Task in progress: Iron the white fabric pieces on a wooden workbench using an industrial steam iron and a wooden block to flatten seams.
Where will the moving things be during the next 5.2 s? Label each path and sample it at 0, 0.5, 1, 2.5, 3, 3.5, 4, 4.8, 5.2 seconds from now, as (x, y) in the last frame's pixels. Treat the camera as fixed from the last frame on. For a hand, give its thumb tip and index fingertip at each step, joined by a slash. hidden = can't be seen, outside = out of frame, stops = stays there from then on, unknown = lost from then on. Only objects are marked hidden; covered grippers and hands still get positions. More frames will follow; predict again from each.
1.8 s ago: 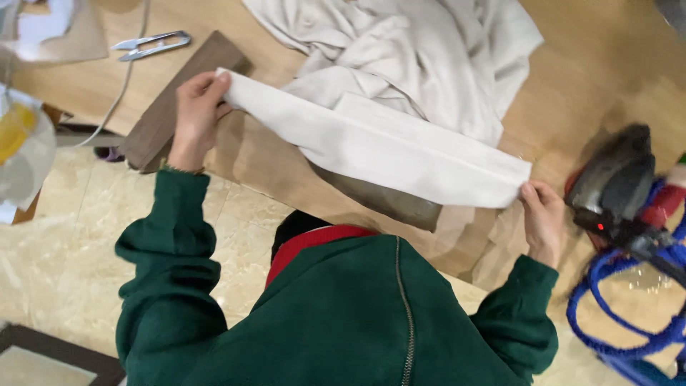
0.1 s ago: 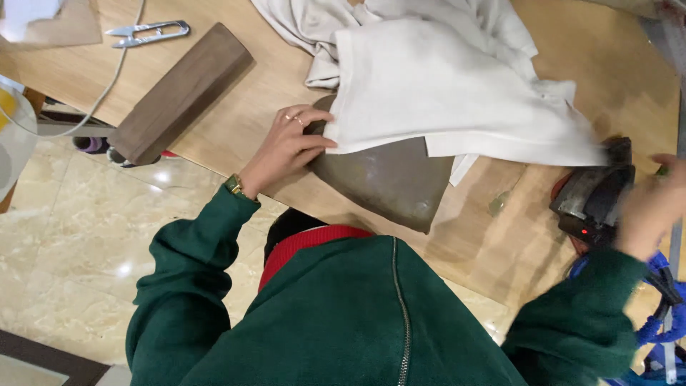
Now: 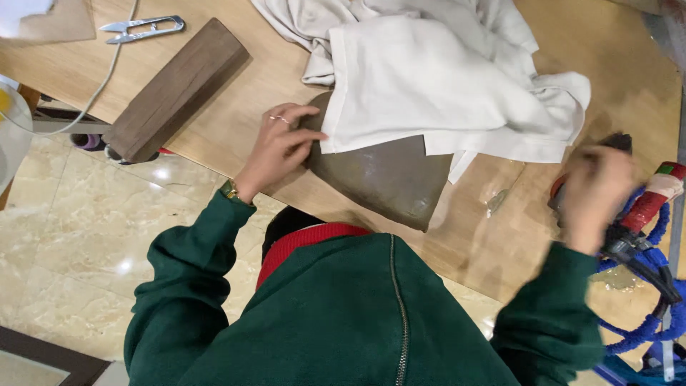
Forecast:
white fabric garment: (423, 75) (425, 79) (424, 80) (418, 84) (421, 83) (422, 77) (430, 81) (436, 85) (434, 92)
steam iron with red handle: (627, 204) (627, 204) (627, 204) (597, 186) (547, 204) (402, 194) (385, 182) (391, 179) (399, 195)
olive-brown pressing cushion: (381, 169) (376, 168) (375, 171) (342, 171) stops
left hand: (311, 139)/(326, 138) (328, 143)/(320, 116) (323, 138)/(316, 112) (320, 144)/(307, 137) (321, 138)/(315, 139) (331, 142)/(322, 144) (326, 145)/(321, 146) (327, 146)/(316, 134) (323, 145)/(314, 132)
right hand: (590, 167)/(585, 152) (459, 155)/(454, 150) (462, 150)/(463, 141) (653, 154)/(673, 168) (589, 175)/(596, 173) (431, 188)/(451, 160) (404, 181)/(424, 169) (403, 187)/(426, 175) (413, 194)/(439, 181)

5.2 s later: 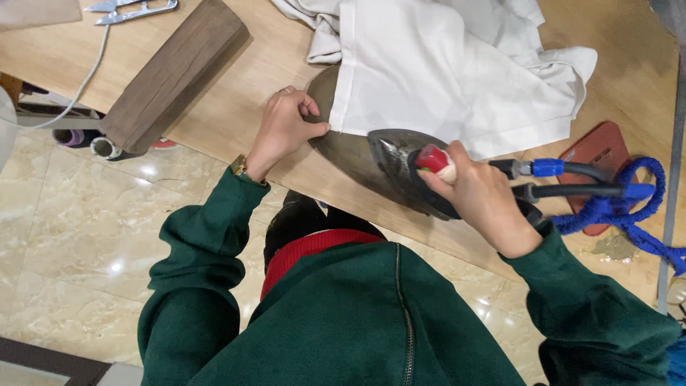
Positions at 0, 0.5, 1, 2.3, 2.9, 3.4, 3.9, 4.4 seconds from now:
steam iron with red handle: (426, 175) (423, 173) (390, 157) (414, 163) (621, 268) (609, 169) (611, 170) (622, 173)
dark wooden block: (176, 76) (176, 76) (176, 76) (188, 64) (189, 61) (178, 67) (387, 143) (356, 137)
left hand: (325, 130)/(315, 117) (326, 127)/(316, 114) (247, 84)/(236, 67) (221, 76)/(169, 31) (219, 70)/(167, 24) (206, 72)/(159, 22) (394, 165)/(425, 125) (372, 160)/(395, 119)
right hand: (423, 176)/(449, 162) (423, 171)/(450, 156) (385, 164)/(417, 134) (414, 173)/(441, 149) (634, 231)/(653, 257) (658, 132)/(643, 158) (677, 135)/outside (523, 146)/(562, 124)

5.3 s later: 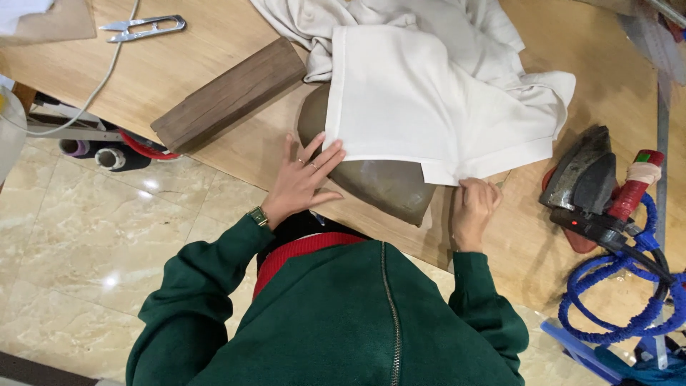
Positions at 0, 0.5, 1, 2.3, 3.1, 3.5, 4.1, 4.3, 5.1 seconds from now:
white fabric garment: (423, 86) (425, 93) (423, 90) (427, 104) (424, 105) (429, 93) (421, 95) (425, 91) (434, 76)
left hand: (347, 196)/(347, 150) (336, 187)/(337, 141) (325, 166)/(332, 150) (336, 134)/(336, 128) (321, 116)/(323, 115) (291, 86)/(288, 80) (394, 142)/(392, 133) (394, 131)/(392, 130) (343, 79)/(339, 78)
right hand: (462, 185)/(459, 183) (466, 183)/(469, 164) (435, 190)/(451, 166) (463, 162)/(460, 158) (458, 167)/(461, 168) (468, 172)/(468, 167) (456, 196)/(460, 182) (462, 190)/(465, 187) (593, 220)/(644, 227)

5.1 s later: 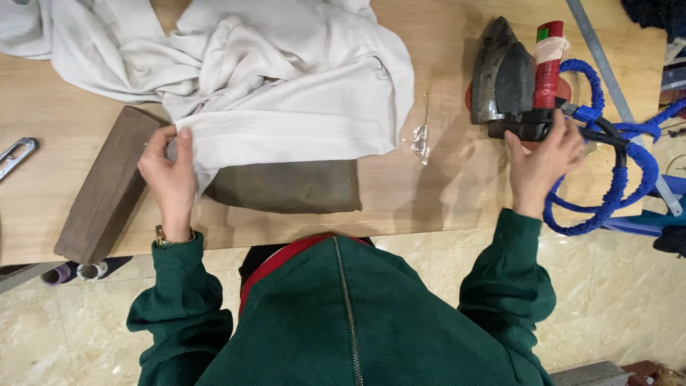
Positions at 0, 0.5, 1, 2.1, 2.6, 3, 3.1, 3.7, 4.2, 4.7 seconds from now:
white fabric garment: (268, 80) (262, 85) (242, 101) (284, 72) (248, 42) (207, 61) (200, 64) (166, 87) (149, 83) (174, 67)
steam iron with red handle: (517, 84) (508, 80) (522, 86) (531, 95) stops
dark wooden block: (109, 184) (109, 184) (78, 209) outside stops
olive-brown pressing cushion: (287, 184) (287, 184) (287, 184) (287, 184) (313, 154) (313, 145) (312, 137) (324, 153) outside outside
left hand: (183, 131)/(181, 130) (173, 139)/(170, 137) (109, 205)/(70, 202) (306, 92)/(301, 53) outside unknown
right hand: (508, 130)/(554, 115) (505, 98)/(558, 77) (541, 75)/(569, 47) (428, 104)/(427, 100) (296, 232)/(274, 201) (321, 200)/(309, 160) (328, 187)/(332, 147) (384, 164)/(385, 160) (511, 11)/outside (315, 133)/(309, 107)

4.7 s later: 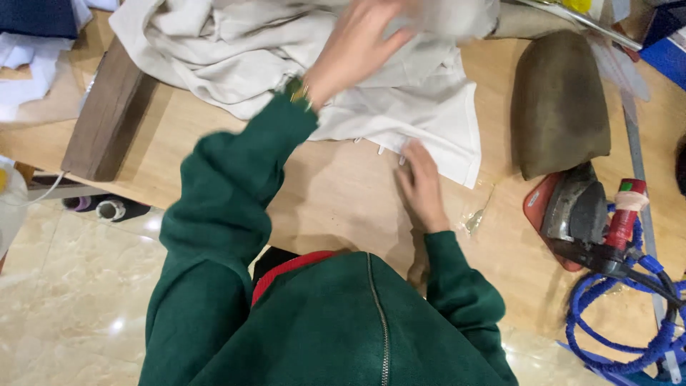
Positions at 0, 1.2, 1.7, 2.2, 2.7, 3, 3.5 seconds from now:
white fabric garment: (332, 75) (345, 92) (345, 99) (347, 96) (344, 94) (339, 86) (367, 63)
left hand: (409, 29)/(416, 13) (278, 144)/(268, 141) (235, 151)/(231, 142) (270, 143)/(276, 128) (285, 156)/(294, 148) (258, 135)/(261, 132) (175, 55)/(171, 57)
right hand: (395, 169)/(403, 146) (377, 184)/(382, 170) (405, 178)/(406, 179) (434, 179)/(441, 166) (495, 189)/(517, 184) (492, 173)/(506, 181) (564, 151)/(583, 151)

